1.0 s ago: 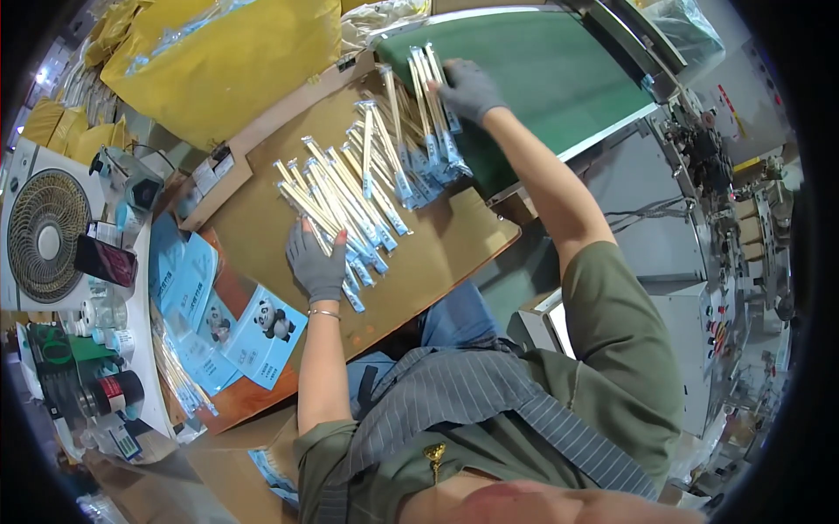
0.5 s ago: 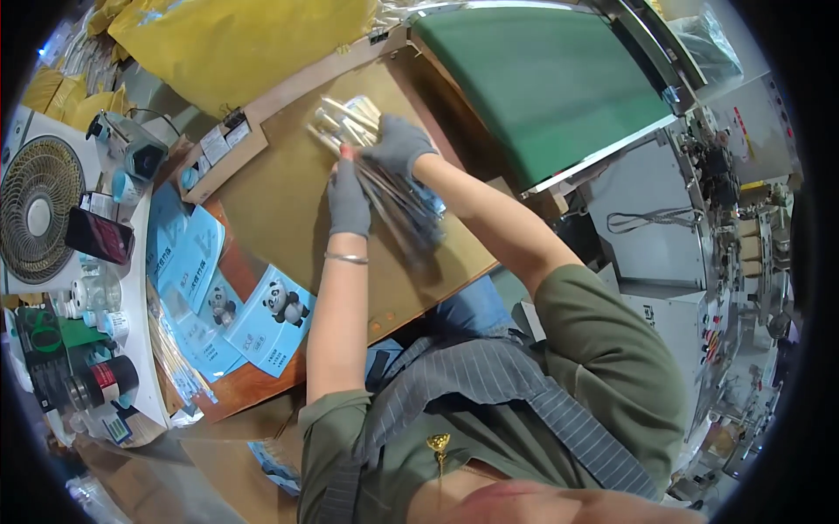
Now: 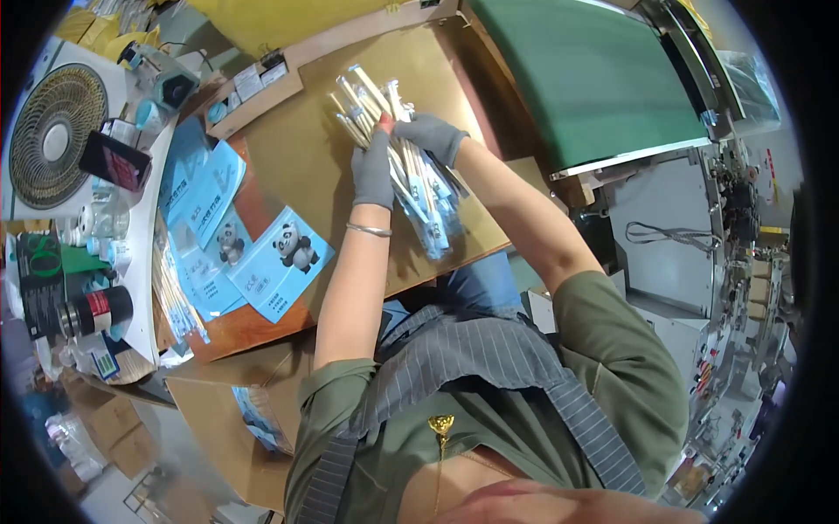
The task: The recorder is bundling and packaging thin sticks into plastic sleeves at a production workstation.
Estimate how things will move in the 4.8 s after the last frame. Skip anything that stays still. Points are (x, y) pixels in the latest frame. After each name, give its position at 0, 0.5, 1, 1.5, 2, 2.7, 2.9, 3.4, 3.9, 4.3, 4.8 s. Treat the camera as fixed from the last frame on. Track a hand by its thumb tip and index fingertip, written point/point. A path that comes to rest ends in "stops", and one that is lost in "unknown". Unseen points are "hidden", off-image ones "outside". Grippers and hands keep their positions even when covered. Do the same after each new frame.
bundle of wrapped chopsticks: (404, 168) (385, 163) (440, 318) (438, 333) (420, 328) (426, 314) (423, 315) (417, 319) (310, 277) (240, 398) (262, 378)
blue panda plastic bag: (249, 229) (249, 229) (249, 229) (280, 241) (299, 231) (310, 224) (307, 234) (390, 292) (313, 239) (278, 417) (260, 390)
left hand: (377, 118)/(381, 123) (408, 202)/(359, 134) (410, 291)/(417, 259) (329, 325)/(313, 304) (329, 254)/(325, 264) (350, 251)/(343, 235) (367, 272)/(357, 246) (351, 305)/(348, 277) (236, 291)/(248, 261) (236, 449)/(225, 410) (262, 399)/(254, 397)
right hand: (385, 130)/(389, 136) (394, 198)/(392, 84) (391, 270)/(373, 261) (402, 254)/(399, 264) (358, 277)/(344, 277) (372, 251)/(366, 257) (377, 248)/(368, 257) (419, 259)/(433, 246) (305, 234)/(298, 216) (335, 476)/(297, 506) (353, 329)/(314, 279)

